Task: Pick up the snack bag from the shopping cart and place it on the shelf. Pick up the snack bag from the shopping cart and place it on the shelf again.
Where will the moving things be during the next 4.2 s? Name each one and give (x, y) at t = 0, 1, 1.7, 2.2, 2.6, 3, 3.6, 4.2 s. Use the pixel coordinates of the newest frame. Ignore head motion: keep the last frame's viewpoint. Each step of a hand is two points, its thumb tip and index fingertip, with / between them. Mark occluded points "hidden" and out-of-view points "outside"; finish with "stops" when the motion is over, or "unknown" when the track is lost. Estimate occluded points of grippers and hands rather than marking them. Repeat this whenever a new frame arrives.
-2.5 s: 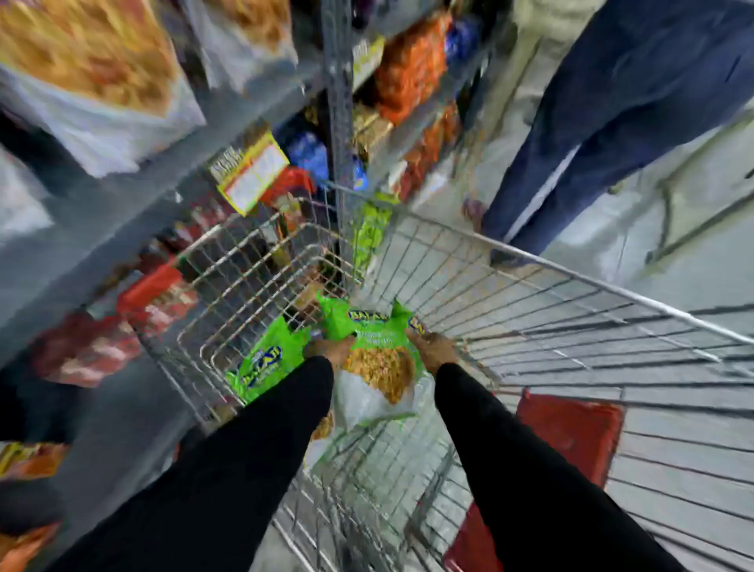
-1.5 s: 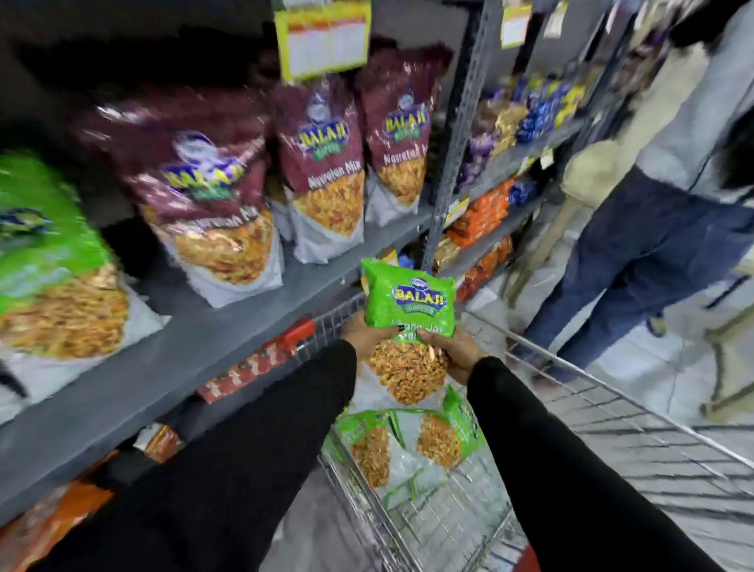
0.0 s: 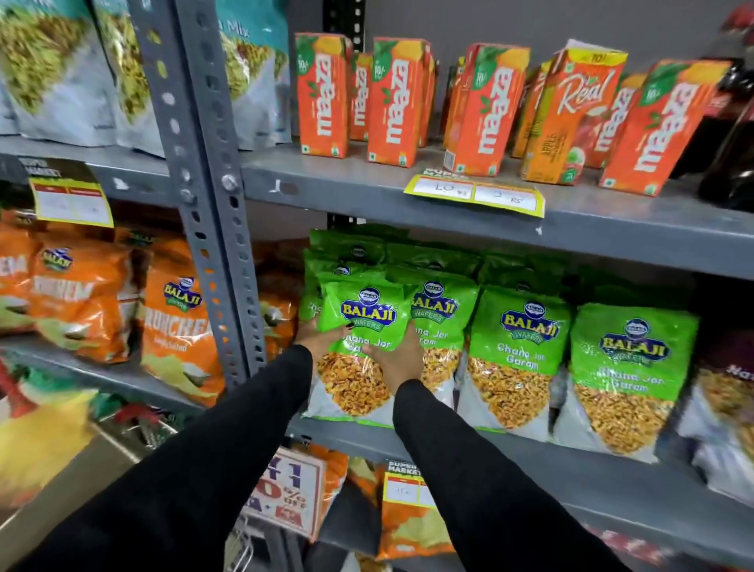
green Balaji snack bag: outside outside outside outside outside outside (556, 374) (472, 372)
left hand: (355, 325)/(325, 319) outside outside outside outside outside (538, 365)/(501, 330) (462, 368)/(415, 332)
right hand: (362, 345)/(408, 320) outside outside outside outside outside (544, 374)/(565, 342) (475, 365)/(520, 340)

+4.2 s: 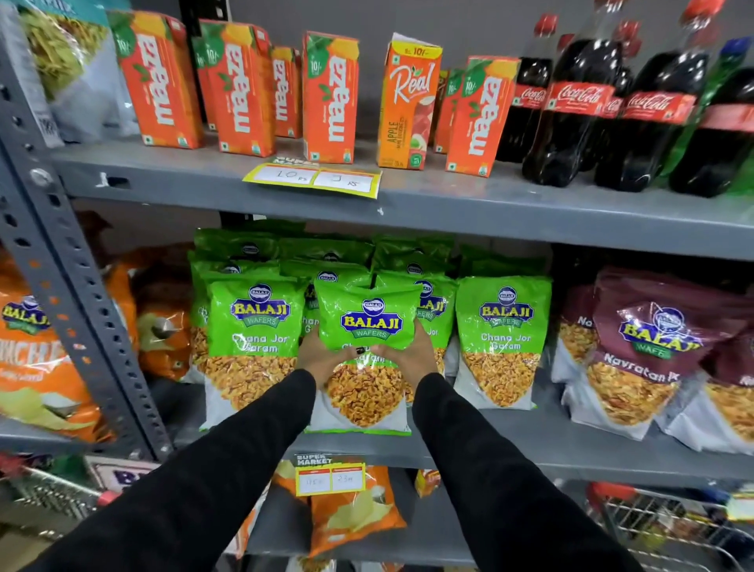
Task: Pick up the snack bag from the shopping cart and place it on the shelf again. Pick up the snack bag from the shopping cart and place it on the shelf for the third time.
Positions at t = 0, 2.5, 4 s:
green Balaji snack bag: hidden outside (589, 383)
left hand: (360, 352)/(316, 324) outside (588, 387)/(532, 347)
right hand: (370, 347)/(413, 319) outside (590, 410)/(599, 373)

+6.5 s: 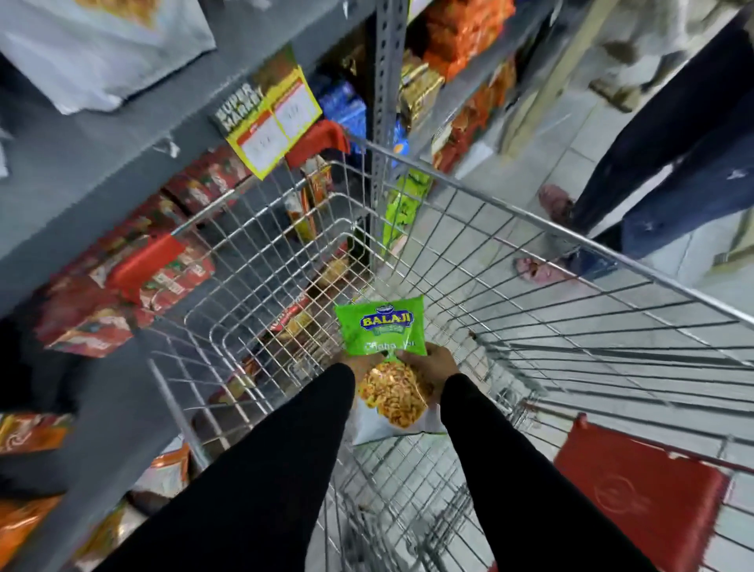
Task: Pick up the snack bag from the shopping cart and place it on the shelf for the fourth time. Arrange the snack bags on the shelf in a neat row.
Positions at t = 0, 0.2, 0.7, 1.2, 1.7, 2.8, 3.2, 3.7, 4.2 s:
green Balaji snack bag: (388, 367) (381, 335) (283, 257) hidden outside hidden hidden hidden hidden
left hand: (384, 364)/(383, 370) (384, 331)/(378, 338) (225, 242)/(236, 205) unknown
right hand: (391, 358)/(399, 354) (382, 344)/(393, 319) (262, 280)/(261, 205) unknown

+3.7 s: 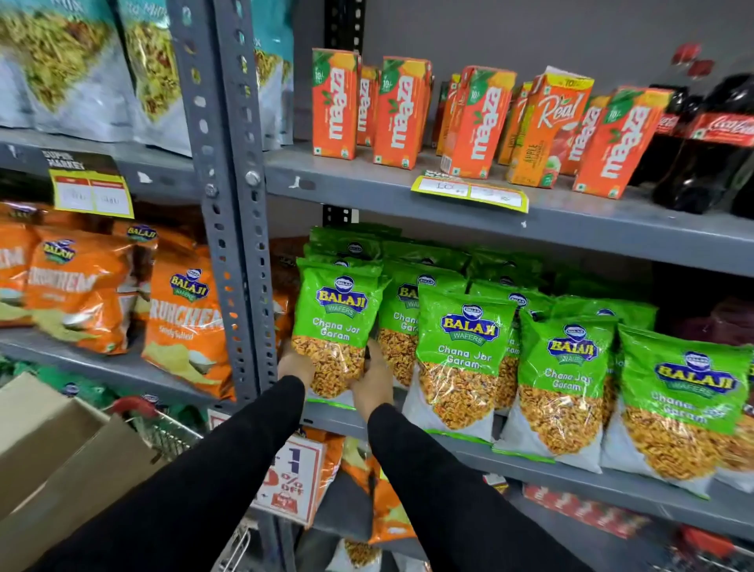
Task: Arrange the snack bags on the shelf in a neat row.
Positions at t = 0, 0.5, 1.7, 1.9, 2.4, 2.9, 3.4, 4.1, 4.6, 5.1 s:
green Balaji snack bag: (461, 363) (461, 363) (412, 341) (414, 347) (417, 353) stops
green Balaji snack bag: (561, 387) (561, 387) (561, 387) (561, 387) (561, 387) (555, 383) (509, 373) (503, 378) stops
green Balaji snack bag: (674, 408) (674, 408) (674, 408) (674, 408) (674, 408) (674, 408) (674, 408) (674, 408) (665, 408) (615, 395)
left hand: (301, 362)/(294, 353) (305, 351)/(300, 344) (397, 389)/(368, 336) (398, 396)/(369, 342) (438, 401)/(412, 349) (546, 443)/(501, 391) (495, 430)/(461, 380) (618, 430)/(596, 373) (643, 465)/(606, 420) (596, 448)/(569, 411)
right hand: (352, 384)/(366, 338) (344, 382)/(360, 338) (418, 390)/(450, 342) (418, 394)/(454, 344) (476, 380)/(513, 343) (557, 436)/(598, 402) (514, 430)/(547, 387) (667, 404)/(719, 396) (673, 470)/(700, 427) (629, 455)/(642, 423)

